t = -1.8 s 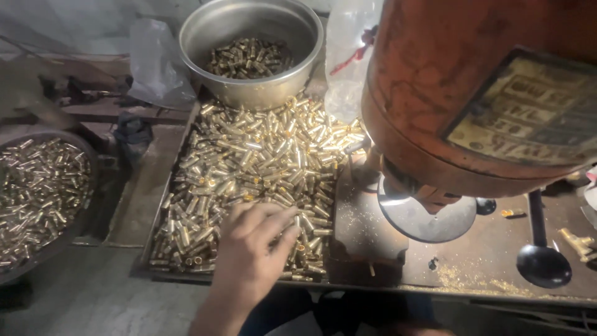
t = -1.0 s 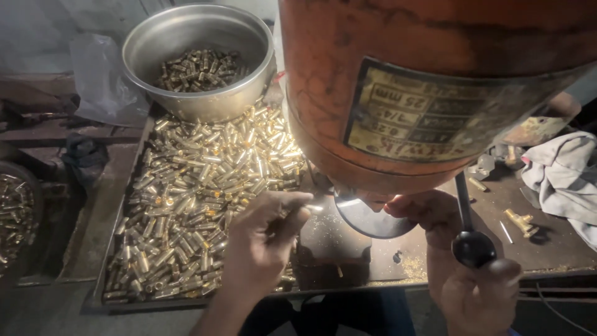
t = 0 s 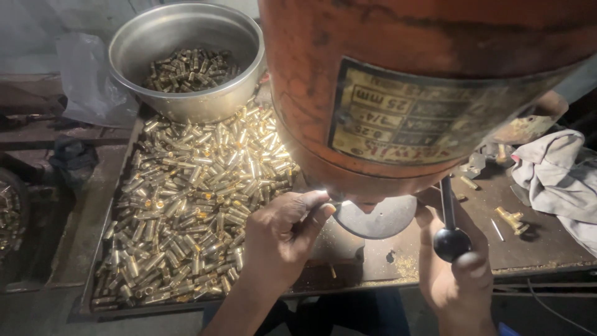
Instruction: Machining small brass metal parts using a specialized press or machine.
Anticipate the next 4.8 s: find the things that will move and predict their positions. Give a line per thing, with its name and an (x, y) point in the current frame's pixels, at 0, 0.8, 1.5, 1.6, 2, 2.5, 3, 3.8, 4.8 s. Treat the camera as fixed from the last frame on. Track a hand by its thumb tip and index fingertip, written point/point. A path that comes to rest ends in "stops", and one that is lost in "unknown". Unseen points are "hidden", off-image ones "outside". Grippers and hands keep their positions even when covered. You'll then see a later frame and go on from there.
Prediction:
black ball-knob press lever: (451, 244) (434, 231) (463, 247) (463, 247) (465, 244) (455, 245) (458, 247) (426, 228) (456, 245)
small brass sleeve: (333, 203) (333, 201) (327, 200) (299, 195) hidden hidden hidden hidden hidden
left hand: (331, 209)/(322, 195) (330, 209)/(324, 195) (320, 207)/(315, 192) (292, 204)/(290, 196) (290, 242)/(290, 231) (294, 224)/(297, 204) (318, 213)/(315, 197) (330, 209)/(323, 195) (288, 233)/(284, 223)
right hand: (474, 261)/(429, 193) (448, 236)/(394, 206) (507, 290)/(389, 204) (510, 290)/(390, 203) (529, 279)/(386, 209) (477, 253)/(394, 222) (506, 264)/(380, 229) (436, 233)/(395, 206) (518, 281)/(385, 222)

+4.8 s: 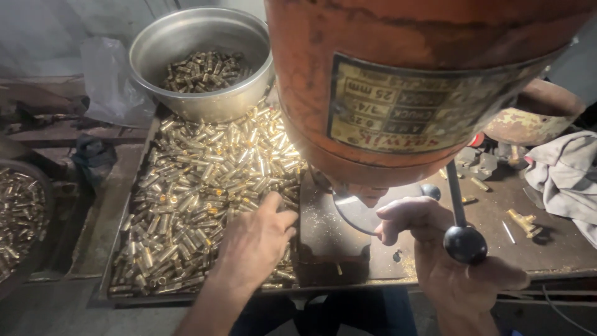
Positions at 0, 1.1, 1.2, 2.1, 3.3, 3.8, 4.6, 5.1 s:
small brass sleeve: hidden hidden hidden hidden (318, 212) (339, 199) (323, 193) hidden
handful of brass sleeves: hidden hidden hidden hidden (279, 212) (297, 218) (280, 209) (274, 206)
left hand: (298, 228)/(294, 219) (329, 209)/(327, 194) (335, 207)/(331, 192) (324, 206)/(322, 191) (322, 216)/(314, 203) (336, 206)/(331, 193) (313, 204)/(312, 191) (296, 216)/(295, 210)
right hand: (525, 278)/(393, 219) (517, 274)/(395, 215) (527, 271)/(394, 214) (515, 282)/(397, 212) (522, 279)/(397, 220) (491, 252)/(396, 212) (519, 283)/(399, 212) (507, 274)/(397, 217)

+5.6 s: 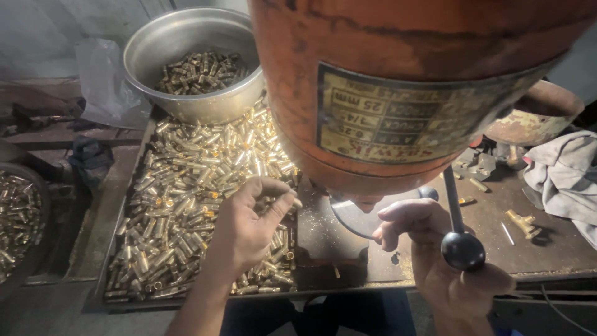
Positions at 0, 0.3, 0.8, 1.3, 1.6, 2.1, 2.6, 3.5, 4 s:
black ball-knob press lever: (463, 250) (461, 250) (435, 237) (460, 250) (460, 245) (460, 246) (459, 246) (419, 221) (459, 247)
small brass sleeve: (296, 202) (321, 200) (332, 202) (332, 203) hidden hidden hidden hidden hidden
handful of brass sleeves: (263, 205) (282, 216) (293, 221) (292, 221) (264, 226) (274, 221) (285, 216) hidden hidden
left hand: (295, 202)/(292, 191) (316, 209)/(315, 198) (329, 210)/(323, 195) (328, 210)/(325, 195) (282, 203)/(283, 203) (295, 261)/(288, 247) (317, 210)/(315, 195) (329, 209)/(325, 195) (270, 201)/(271, 196)
right hand: (485, 268)/(391, 217) (500, 276)/(389, 216) (449, 244)/(395, 206) (485, 265)/(392, 213) (502, 272)/(391, 215) (509, 278)/(389, 218) (520, 284)/(390, 209) (429, 221)/(400, 203) (493, 277)/(388, 218)

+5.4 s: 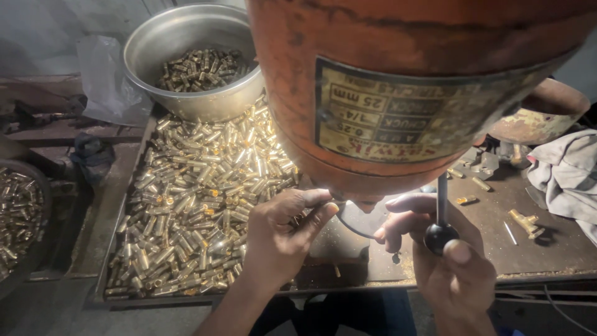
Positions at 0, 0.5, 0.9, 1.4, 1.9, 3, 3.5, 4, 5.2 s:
black ball-knob press lever: (440, 238) (425, 220) (462, 247) (464, 248) (464, 250) (426, 222) (464, 247) (464, 249) (447, 244)
small brass sleeve: (334, 201) (335, 201) (321, 194) hidden hidden hidden hidden hidden hidden
small brass sleeve: hidden hidden hidden hidden (296, 197) (334, 203) hidden hidden hidden
handful of brass sleeves: (297, 220) (297, 221) (290, 215) (282, 209) (275, 203) hidden hidden hidden hidden
left hand: (333, 209)/(326, 194) (334, 209)/(328, 194) (300, 202)/(299, 191) (288, 193)/(294, 186) (302, 204)/(298, 188) (333, 211)/(329, 196) (261, 187)/(264, 187) (271, 221)/(264, 214) (333, 210)/(327, 196)
right hand: (461, 246)/(400, 206) (437, 224)/(402, 205) (502, 273)/(393, 213) (503, 274)/(396, 214) (511, 281)/(395, 217) (437, 224)/(404, 201) (512, 276)/(398, 205) (505, 272)/(397, 210) (471, 254)/(401, 206)

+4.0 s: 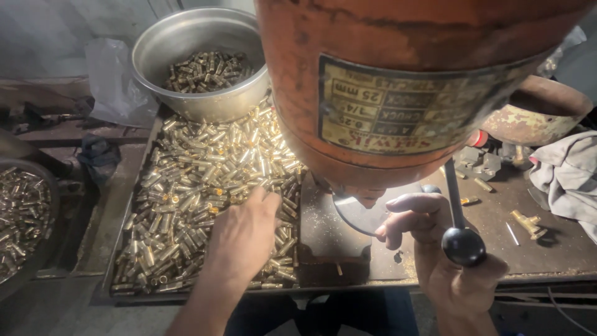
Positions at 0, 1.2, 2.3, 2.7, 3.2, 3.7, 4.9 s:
black ball-knob press lever: (464, 245) (447, 240) (464, 243) (462, 245) (467, 247) (459, 243) (462, 244)
small brass sleeve: hidden hidden hidden hidden (310, 192) (336, 198) hidden
handful of brass sleeves: hidden hidden (259, 211) (267, 210) (277, 208) hidden (248, 212)
left hand: (274, 219)/(267, 212) (334, 207)/(328, 193) (270, 184)/(273, 182) (289, 204)/(282, 187) (304, 199)/(309, 187) (333, 204)/(327, 190) (257, 175)/(262, 178)
right hand: (502, 267)/(397, 208) (470, 249)/(401, 204) (509, 274)/(398, 206) (507, 275)/(396, 209) (513, 277)/(397, 209) (507, 262)/(395, 206) (510, 270)/(398, 210)

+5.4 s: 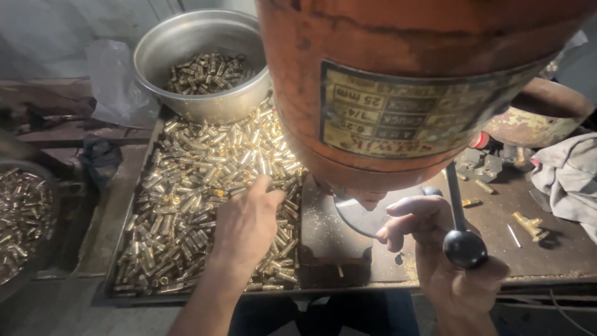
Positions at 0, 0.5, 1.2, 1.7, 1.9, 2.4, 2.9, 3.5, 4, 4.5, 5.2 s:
black ball-knob press lever: (465, 248) (463, 251) (450, 243) (427, 223) (463, 249) (460, 247) (467, 239) (470, 251) (454, 241) (433, 218) (467, 248)
small brass sleeve: hidden (314, 207) (337, 200) (337, 201) (337, 200) hidden hidden hidden hidden hidden hidden
small brass sleeve: hidden hidden hidden hidden hidden hidden hidden (318, 194) (332, 201) (335, 202) hidden
handful of brass sleeves: (264, 212) (280, 209) (290, 215) (298, 219) (302, 221) (196, 80) hidden hidden hidden hidden hidden
left hand: (271, 200)/(276, 201) (314, 209)/(312, 201) (335, 206)/(328, 195) (336, 207)/(329, 196) (335, 208)/(330, 195) (183, 42)/(183, 42) (257, 142)/(252, 136) (311, 200)/(314, 189) (331, 206)/(326, 195) (333, 208)/(327, 197) (255, 178)/(259, 182)
right hand: (511, 277)/(399, 213) (513, 281)/(396, 216) (475, 254)/(399, 211) (440, 227)/(405, 205) (500, 269)/(403, 211) (500, 267)/(406, 213) (513, 264)/(403, 207) (499, 288)/(395, 215) (470, 247)/(409, 188) (418, 229)/(403, 195) (537, 282)/(400, 204)

